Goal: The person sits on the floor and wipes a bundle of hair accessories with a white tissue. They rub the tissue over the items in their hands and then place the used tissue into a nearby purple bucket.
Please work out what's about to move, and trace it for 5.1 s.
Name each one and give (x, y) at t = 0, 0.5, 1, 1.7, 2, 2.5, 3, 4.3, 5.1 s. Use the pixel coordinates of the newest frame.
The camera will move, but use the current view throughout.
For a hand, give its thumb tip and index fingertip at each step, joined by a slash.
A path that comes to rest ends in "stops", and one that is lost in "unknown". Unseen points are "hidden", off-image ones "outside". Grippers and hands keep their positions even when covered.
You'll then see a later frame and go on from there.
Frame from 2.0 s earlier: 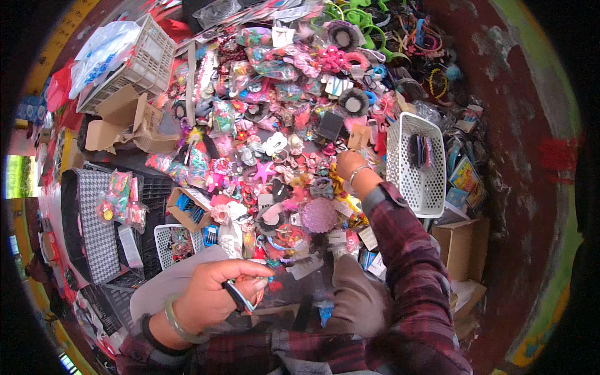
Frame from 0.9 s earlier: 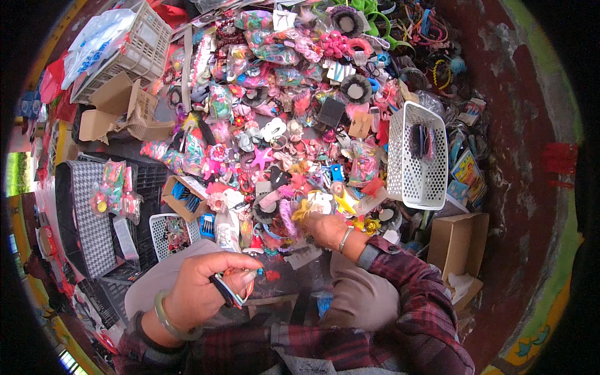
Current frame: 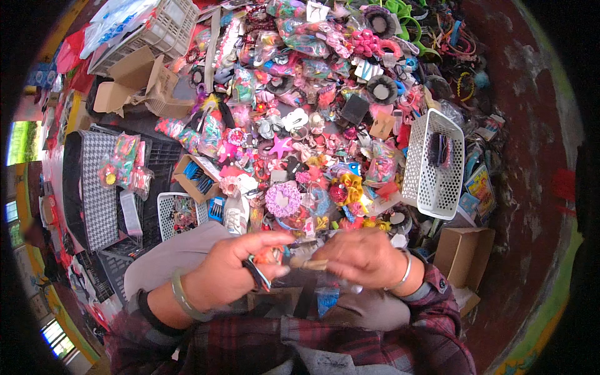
bundle of colorful hair ties: (264, 266) (275, 265) (253, 266) (254, 325) (227, 315) (272, 269) (292, 279) (252, 285) (242, 293)
white tissue: (385, 202) (385, 202) (351, 217) outside (319, 360) (340, 308) (327, 329) (307, 274) (436, 248)
left hand: (283, 267)/(292, 246) (282, 263)/(281, 270) (251, 244)/(261, 254) (253, 286)/(282, 291) (184, 288)/(202, 285) (255, 248)/(265, 242) (306, 291)/(322, 277) (277, 280)/(286, 271) (236, 260)/(255, 265)
right hand: (327, 265)/(318, 257) (321, 201)/(324, 195) (336, 184)/(335, 190) (269, 350)/(260, 347) (321, 318)/(310, 302) (336, 266)/(339, 264) (320, 265)/(314, 270) (327, 251)/(341, 206) (476, 289)/(454, 225)

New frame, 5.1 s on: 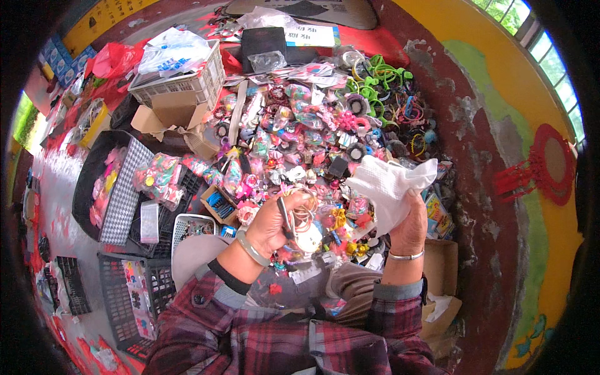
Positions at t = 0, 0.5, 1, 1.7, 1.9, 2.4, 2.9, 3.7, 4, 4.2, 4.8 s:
bundle of colorful hair ties: (299, 222) (312, 240) (325, 227) (341, 208) (343, 206) (349, 197) (326, 189) hidden hidden hidden hidden
white tissue: (389, 187) (342, 213) (294, 234) (350, 193) (339, 185) (346, 190) (327, 185) (318, 174) (289, 190) (306, 179) (302, 175)
left hand: (304, 194)/(310, 201) (325, 222)/(329, 226) (298, 211)/(297, 212) (333, 204)/(339, 188) (334, 211)/(341, 198) (326, 222)/(327, 196) (293, 170)/(321, 161) (308, 187)/(325, 179) (283, 171)/(303, 163) (302, 185)/(322, 174) (290, 182)/(307, 175)
right hand: (410, 188)/(392, 173) (339, 203)/(318, 196) (305, 212)/(288, 214) (366, 184)/(337, 173) (354, 187)/(324, 178) (375, 178)/(353, 168) (375, 179)/(355, 160) (315, 187)/(326, 163) (289, 212)/(298, 179) (309, 190)/(321, 163) (307, 192)/(311, 172)

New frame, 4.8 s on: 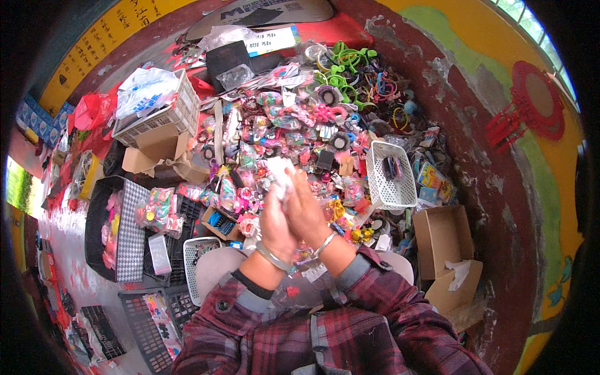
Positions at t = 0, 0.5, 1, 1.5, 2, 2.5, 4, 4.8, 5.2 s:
white tissue: (281, 175) (278, 177) (273, 178) (284, 178) (287, 180) (281, 184) (282, 197) (278, 201) hidden
left hand: (271, 185)/(287, 174) (271, 184)/(285, 174) (272, 189)/(289, 175) (280, 190)/(296, 179) (282, 194)/(298, 181) (282, 196)/(298, 186) (272, 192)/(288, 184) (261, 181)/(278, 170) (274, 188)/(293, 178)
right hand: (289, 190)/(289, 170) (284, 193)/(282, 174) (285, 190)/(284, 171) (291, 188)/(291, 169) (295, 183)/(298, 162) (290, 190)/(291, 172) (282, 196)/(285, 178) (285, 207)/(281, 183) (290, 195)/(291, 171)

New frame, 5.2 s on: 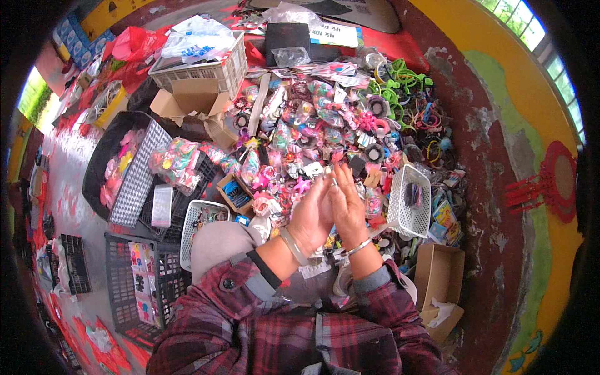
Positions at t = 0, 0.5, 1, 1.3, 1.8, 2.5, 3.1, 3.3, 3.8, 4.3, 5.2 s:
left hand: (317, 178)/(337, 175) (320, 184)/(339, 182) (324, 186)/(342, 183) (326, 193)/(342, 184) (322, 194)/(339, 185) (305, 171)/(328, 164) (313, 179)/(335, 173) (317, 180)/(337, 172) (318, 181)/(339, 177) (316, 179)/(335, 174) (322, 187)/(342, 182)
right hand: (331, 190)/(338, 168) (321, 195)/(331, 170) (323, 197)/(332, 171) (322, 198)/(329, 167) (318, 199)/(325, 168) (314, 202)/(319, 174) (318, 194)/(326, 165) (330, 186)/(340, 162) (333, 186)/(336, 164) (330, 188)/(333, 168) (332, 183)/(343, 161)

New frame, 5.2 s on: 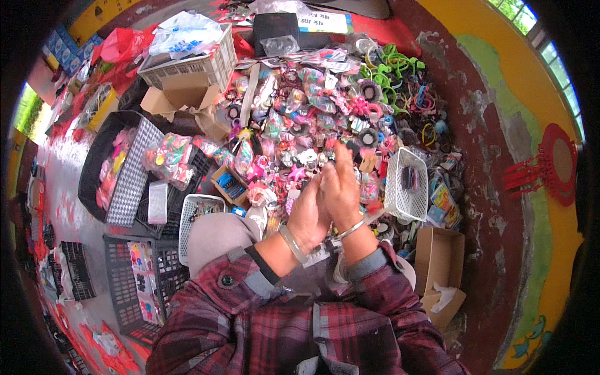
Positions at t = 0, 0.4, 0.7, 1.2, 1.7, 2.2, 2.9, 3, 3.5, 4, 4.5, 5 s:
bundle of colorful hair ties: hidden hidden hidden hidden hidden hidden (311, 181) (312, 180) (324, 181) (323, 180) (315, 181) (316, 179)
white tissue: hidden hidden hidden hidden hidden hidden (328, 168) (329, 165) (351, 170) (370, 165) (361, 172) (398, 164)
left hand: (315, 172)/(336, 166) (315, 172)/(335, 163) (303, 161)/(320, 149) (302, 158)/(321, 148) (309, 160)/(328, 151) (307, 160)/(328, 150) (309, 161)/(331, 151) (310, 160)/(332, 150) (304, 162)/(319, 152) (293, 155)/(327, 151) (303, 163)/(320, 153) (293, 156)/(318, 149)
right hand: (325, 167)/(335, 145) (317, 174)/(329, 147) (311, 188)/(313, 162) (315, 187)/(317, 162) (319, 186)/(318, 159) (325, 180)/(326, 154) (365, 166)/(364, 150) (337, 181)/(351, 155) (372, 168)/(353, 152) (400, 162)/(378, 139) (389, 159)/(365, 145) (431, 167)/(409, 138)

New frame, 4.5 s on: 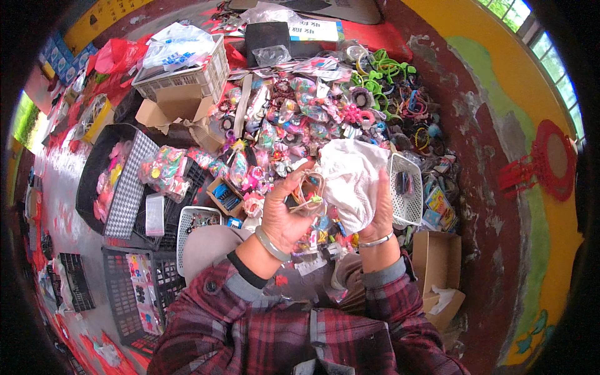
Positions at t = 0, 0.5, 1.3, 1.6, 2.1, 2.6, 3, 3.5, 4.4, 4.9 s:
bundle of colorful hair ties: (307, 193) (308, 191) (333, 200) (323, 199) (314, 202) (317, 201) (319, 199) (321, 198) (324, 196) (325, 207)
white tissue: (352, 182) (388, 172) (338, 183) (342, 179) (376, 178) (312, 201) (320, 178) (366, 190) (353, 184) (338, 173)
left hand: (294, 176)/(311, 164) (284, 169)/(309, 161) (312, 180)/(339, 175) (297, 177)/(319, 176) (285, 168)/(323, 160) (297, 181)/(329, 175) (318, 184)/(330, 176) (315, 191)/(322, 176) (320, 196)/(320, 166) (328, 203)/(334, 180)
right hand: (380, 167)/(355, 154) (421, 174)/(398, 145) (346, 184)/(335, 183) (353, 180)/(335, 173) (415, 181)/(379, 148) (301, 217)/(302, 201) (328, 185)/(325, 173) (407, 168)/(375, 153) (365, 176)/(345, 163) (356, 178)/(340, 173)

